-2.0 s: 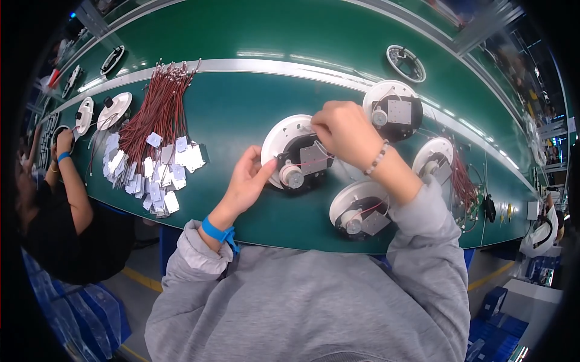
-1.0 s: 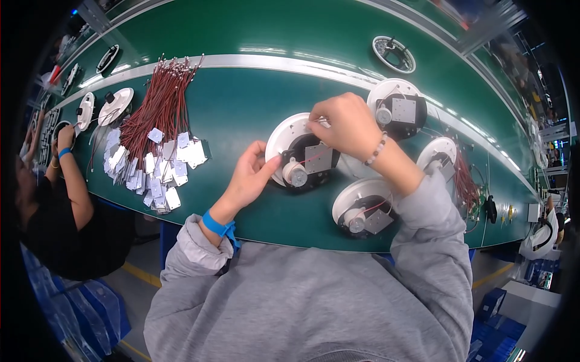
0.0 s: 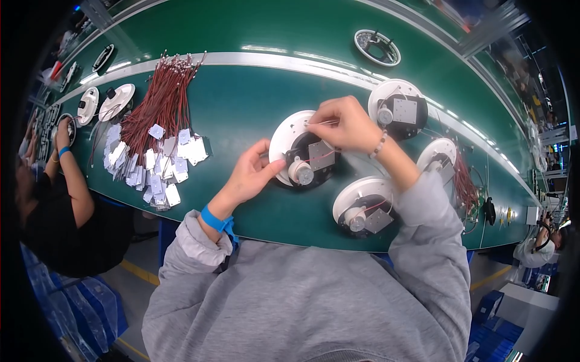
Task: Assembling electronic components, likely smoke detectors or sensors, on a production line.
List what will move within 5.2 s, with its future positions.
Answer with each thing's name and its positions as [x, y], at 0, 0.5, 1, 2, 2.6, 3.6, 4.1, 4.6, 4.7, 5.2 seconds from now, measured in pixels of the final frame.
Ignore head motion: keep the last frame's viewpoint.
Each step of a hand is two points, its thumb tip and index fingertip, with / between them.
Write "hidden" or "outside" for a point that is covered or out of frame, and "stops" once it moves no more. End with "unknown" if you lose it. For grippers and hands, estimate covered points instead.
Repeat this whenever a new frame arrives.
white round housing with black motor plate: [303, 150] [302, 151] [301, 151] [302, 163] [307, 157] [317, 146] stops
red wire with white LED board: hidden hidden hidden hidden hidden [75, 144] [101, 119] [104, 100] [116, 91] [178, 107]
red wire with small green board: hidden hidden hidden hidden hidden hidden [483, 194] [501, 197] [490, 193] [499, 203]
left hand: [283, 160]/[283, 148] [283, 159]/[285, 148] [283, 160]/[285, 149] [293, 141]/[303, 134] [233, 96]/[234, 104] [75, 104]/[78, 92] [83, 100]/[87, 84] [94, 86]/[105, 72] [111, 84]/[123, 70] [147, 90]/[188, 84]
right hand: [316, 125]/[315, 124] [320, 124]/[321, 124] [324, 128]/[322, 128] [308, 135]/[314, 131] [300, 110]/[313, 130] [450, 194]/[456, 196] [485, 197]/[484, 197] [507, 192]/[506, 194] [494, 191]/[493, 193] [499, 200]/[499, 204]

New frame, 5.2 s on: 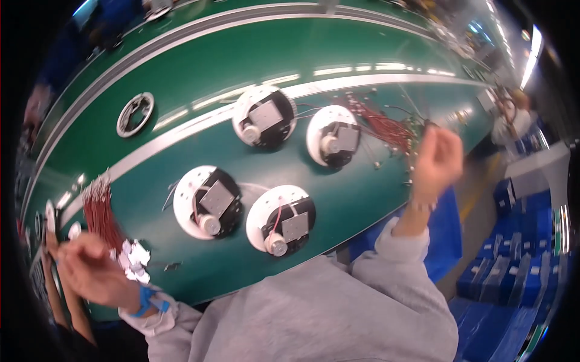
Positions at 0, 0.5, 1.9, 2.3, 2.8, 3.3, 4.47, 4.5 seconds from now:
white round housing with black motor plate: [208, 202] [208, 202] [216, 217] [216, 221] [222, 217] [214, 220] [214, 225] [216, 224]
white round housing with black motor plate: [281, 220] [285, 212] [330, 179] stops
red wire with white LED board: [91, 253] [142, 249] [238, 179] [220, 192] [228, 185] [226, 188] [214, 199] [215, 196]
red wire with small green board: [424, 136] [188, 265] [238, 179] [220, 192] [228, 185] [224, 187] [213, 200] [214, 199]
left hand: [73, 254]/[86, 239] [127, 247]/[135, 235] [191, 173]/[209, 180] [197, 177]/[213, 183] [196, 174]/[215, 180] [194, 173]/[213, 179] [204, 176]/[213, 185] [203, 177]/[213, 185]
right hand: [422, 132]/[425, 136] [255, 272]/[248, 257] [229, 188]/[232, 182] [219, 193]/[215, 191] [223, 186]/[217, 185] [223, 188]/[211, 172] [213, 193]/[200, 181] [212, 192]/[203, 181]

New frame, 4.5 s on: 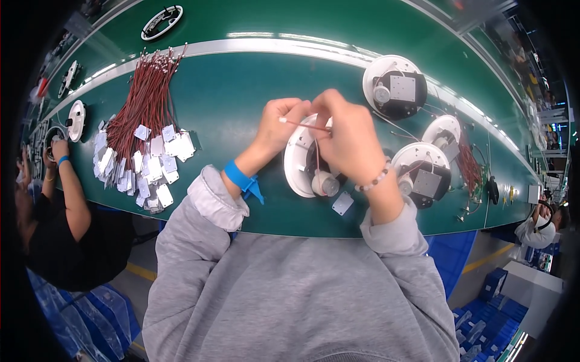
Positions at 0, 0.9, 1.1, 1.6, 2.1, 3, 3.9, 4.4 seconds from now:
white round housing with black motor plate: [310, 158] [313, 159] [316, 157] [316, 156] [312, 154] [304, 166] [70, 98] [98, 101]
red wire with white LED board: [324, 129] [322, 124] [335, 140] [328, 143] [316, 143] [264, 129] hidden hidden
red wire with small green board: [321, 132] hidden hidden hidden hidden [259, 128] hidden hidden
left hand: [308, 103]/[312, 117] [293, 129]/[305, 129] [292, 128]/[302, 128] [291, 126]/[302, 126] [293, 130]/[305, 127] [191, 93]/[191, 69] [102, 85]/[93, 90] [111, 106]/[107, 105]
right hand: [320, 123]/[321, 107] [316, 113]/[326, 114] [330, 134]/[343, 134] [330, 137]/[331, 135] [315, 133]/[319, 130] [318, 130]/[307, 127] [322, 140]/[318, 142] [313, 150]/[309, 150]

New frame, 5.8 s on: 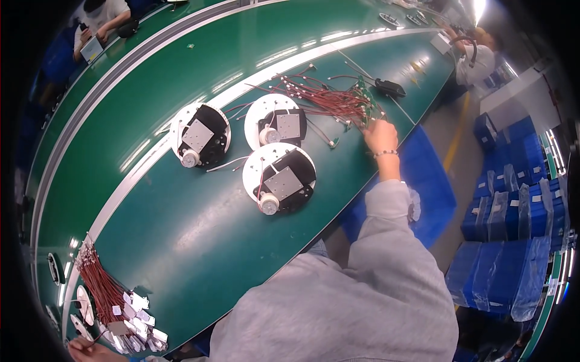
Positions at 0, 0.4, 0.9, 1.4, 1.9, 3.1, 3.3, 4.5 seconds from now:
white round housing with black motor plate: [200, 135] [200, 135] [200, 135] [200, 135] [200, 135] [198, 137] [201, 149] [216, 246]
red wire with white LED board: [92, 343] [115, 281] [120, 245] [114, 252] [192, 204] [274, 190] [264, 185] [182, 199]
red wire with small green board: hidden hidden [318, 115] [375, 83] [216, 201] [274, 190] [264, 185] [182, 199]
right hand: [367, 132]/[372, 130] [336, 123]/[338, 123] [318, 122]/[318, 115] [391, 67]/[395, 83] [207, 237]/[219, 240] [285, 166]/[241, 184] [269, 177]/[242, 189] [184, 201]/[190, 207]

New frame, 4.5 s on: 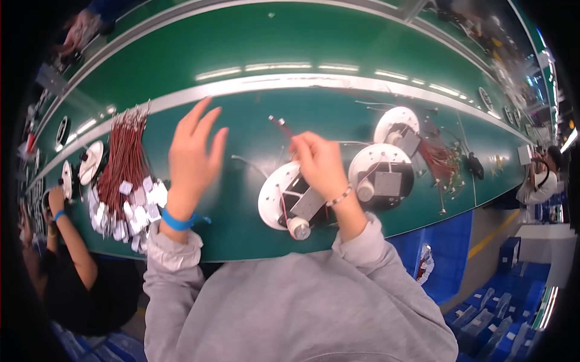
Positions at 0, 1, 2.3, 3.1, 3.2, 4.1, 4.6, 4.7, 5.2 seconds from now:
white round housing with black motor plate: [294, 198] [283, 186] [277, 188] [275, 187] [275, 188] [291, 190] [294, 203] [295, 201] [262, 217]
red wire with white LED board: [294, 138] [306, 169] [270, 175] [274, 183] [272, 181] [261, 174] [246, 175] [253, 172] hidden
red wire with small green board: [294, 138] [292, 175] hidden [274, 183] [272, 181] [261, 174] [246, 175] [253, 172] hidden
left hand: [222, 129]/[217, 111] [261, 164]/[253, 181] [259, 166]/[266, 169] [251, 167]/[257, 167] [253, 168]/[261, 167] [260, 163]/[267, 166] [165, 143]/[162, 133] [196, 136]/[191, 118] [253, 223]/[254, 217]
right hand: [296, 140]/[294, 149] [296, 177]/[299, 167] [270, 168]/[267, 167] [276, 171]/[276, 167] [274, 171]/[274, 167] [272, 164]/[262, 156] [279, 168]/[274, 170] [281, 167]/[276, 167] [297, 151]/[295, 136]

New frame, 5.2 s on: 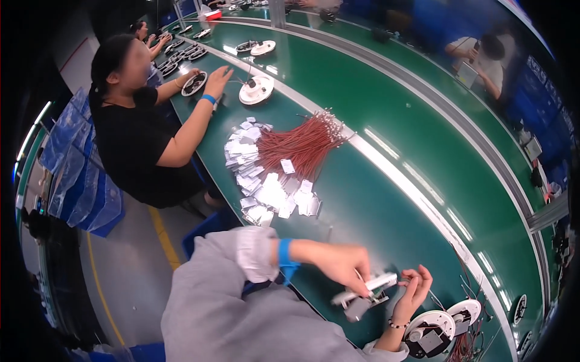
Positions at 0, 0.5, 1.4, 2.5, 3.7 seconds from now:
white round housing with black motor plate: [367, 295] [268, 90] [277, 106] stops
white round housing with black motor plate: [430, 335] [430, 335] [427, 331] [400, 286] [391, 282]
red wire with white LED board: hidden hidden hidden [300, 163] [381, 220]
left hand: [363, 295]/[362, 290] [269, 105]/[267, 104] [388, 313]/[401, 302] [302, 163]/[299, 160] [376, 223]/[376, 227]
right hand: [414, 275]/[420, 265] [383, 281]/[389, 272] [436, 342]/[442, 340] [413, 296]/[421, 289] [455, 356]/[457, 360]

